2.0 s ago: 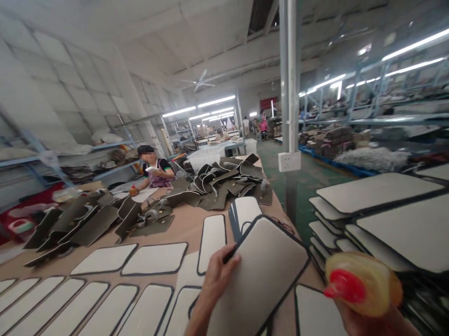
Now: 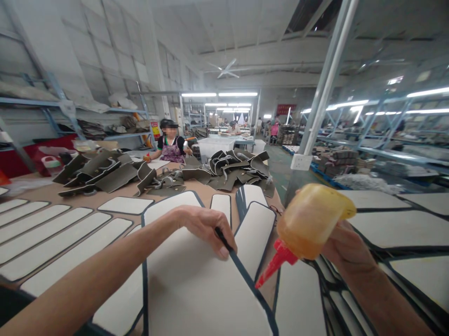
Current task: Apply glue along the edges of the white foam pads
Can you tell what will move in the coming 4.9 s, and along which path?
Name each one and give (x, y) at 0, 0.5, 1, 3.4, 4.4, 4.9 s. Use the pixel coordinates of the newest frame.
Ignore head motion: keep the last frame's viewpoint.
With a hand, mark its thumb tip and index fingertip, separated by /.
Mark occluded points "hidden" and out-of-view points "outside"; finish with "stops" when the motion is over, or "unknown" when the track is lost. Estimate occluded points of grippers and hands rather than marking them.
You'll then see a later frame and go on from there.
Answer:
glue squeeze bottle with red nozzle: (311, 222) (308, 225) (310, 234) (305, 243) (306, 241) (307, 240)
white foam pad with dark border: (200, 278) (193, 285) (184, 283) (168, 274) (166, 271) (185, 271)
left hand: (232, 261)/(239, 261) (223, 262)/(233, 263) (214, 260)/(222, 259) (192, 229)/(191, 234) (185, 223)/(183, 228) (189, 231)/(185, 236)
right hand: (316, 223)/(305, 194) (309, 228)/(304, 196) (305, 230)/(301, 198) (300, 244)/(306, 235) unknown

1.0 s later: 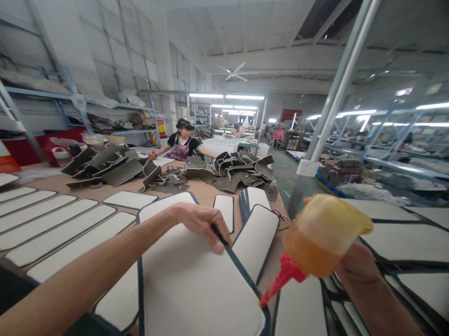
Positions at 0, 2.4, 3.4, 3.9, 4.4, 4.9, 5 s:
glue squeeze bottle with red nozzle: (323, 238) (316, 248) (317, 245) (317, 244) (320, 238) (308, 237) (306, 238)
white foam pad with dark border: (196, 278) (177, 269) (174, 266) (192, 268) (198, 268) (202, 265) (203, 264)
left hand: (226, 257)/(232, 257) (202, 226)/(199, 231) (194, 220)/(191, 225) (197, 228)/(192, 233) (200, 231)/(196, 239) stops
right hand: (317, 234)/(313, 202) (310, 248)/(316, 240) unknown

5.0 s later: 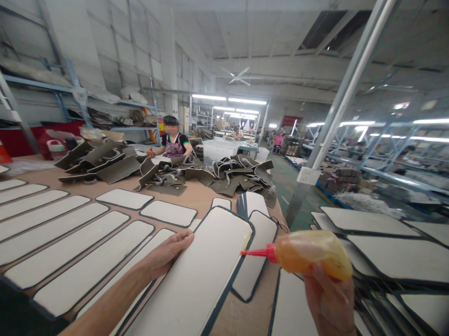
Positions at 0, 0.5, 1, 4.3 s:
glue squeeze bottle with red nozzle: (309, 254) (302, 255) (299, 259) (257, 255)
white foam pad with dark border: (196, 276) (197, 279) (192, 288) (219, 225)
left hand: (197, 236)/(193, 244) (197, 233)/(194, 240) (202, 229)/(196, 234) (197, 239)/(196, 238)
right hand: (312, 257)/(319, 244) (305, 257)/(308, 239) (301, 263)/(305, 241) (267, 256)/(259, 249)

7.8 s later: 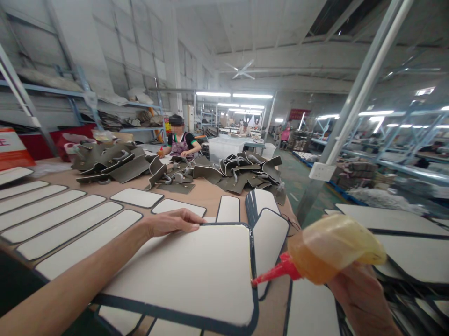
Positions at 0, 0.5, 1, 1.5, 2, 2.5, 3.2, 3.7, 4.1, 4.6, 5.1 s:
glue squeeze bottle with red nozzle: (331, 248) (335, 254) (339, 255) (338, 255) (331, 249) (323, 244) (301, 244) (300, 248) (300, 251) (300, 253) (290, 269)
white foam pad with dark border: (184, 271) (186, 262) (184, 257) (190, 258) (199, 257) (207, 256) (201, 266) (202, 269) (207, 266) (213, 256) (211, 248)
left hand: (200, 229)/(209, 228) (202, 226)/(212, 226) (201, 224)/(210, 222) (201, 221)/(209, 219) (203, 225)/(210, 222) (205, 227)/(210, 225) (204, 226)/(205, 226) (209, 222)/(206, 221) (213, 218)/(209, 219) (216, 212)/(211, 213) (213, 208)/(207, 210)
right hand: (335, 249)/(332, 220) (329, 253)/(340, 233) (336, 260)/(340, 245) (336, 256)/(354, 245) (329, 252)/(346, 240) (320, 248)/(332, 236) (301, 245)/(308, 232) (300, 248)/(306, 232) (300, 251)/(307, 234) (298, 257)/(303, 243) (289, 279)/(291, 257)

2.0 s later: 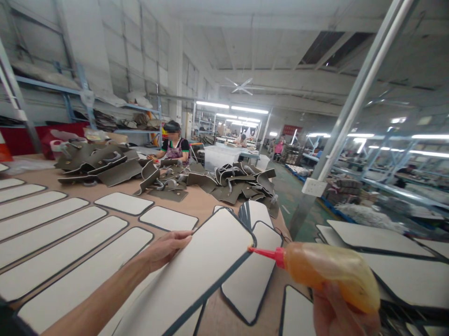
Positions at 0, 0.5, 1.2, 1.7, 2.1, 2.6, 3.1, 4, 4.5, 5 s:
glue squeeze bottle with red nozzle: (328, 271) (320, 265) (298, 264) (297, 268) (297, 272) (297, 274) (286, 292) (281, 258) (265, 252) (249, 266)
white foam pad with dark border: (189, 275) (198, 274) (191, 286) (192, 289) (197, 286) (204, 274) (202, 264) (210, 268) (209, 271) (196, 260)
left hand: (196, 239)/(203, 236) (198, 242)/(203, 238) (197, 240)/(198, 239) (202, 235)/(199, 234) (206, 231)/(203, 232) (210, 224)/(205, 226) (207, 220)/(201, 221) (210, 243)/(217, 225) (206, 248)/(216, 229) (190, 245)/(204, 224)
right hand: (326, 274)/(342, 261) (317, 269)/(328, 256) (298, 266)/(304, 251) (297, 269)/(303, 251) (297, 272)/(303, 253) (295, 279)/(299, 263) (286, 304)/(287, 278) (282, 265)/(292, 246) (267, 256)/(276, 238) (258, 256)/(265, 240)

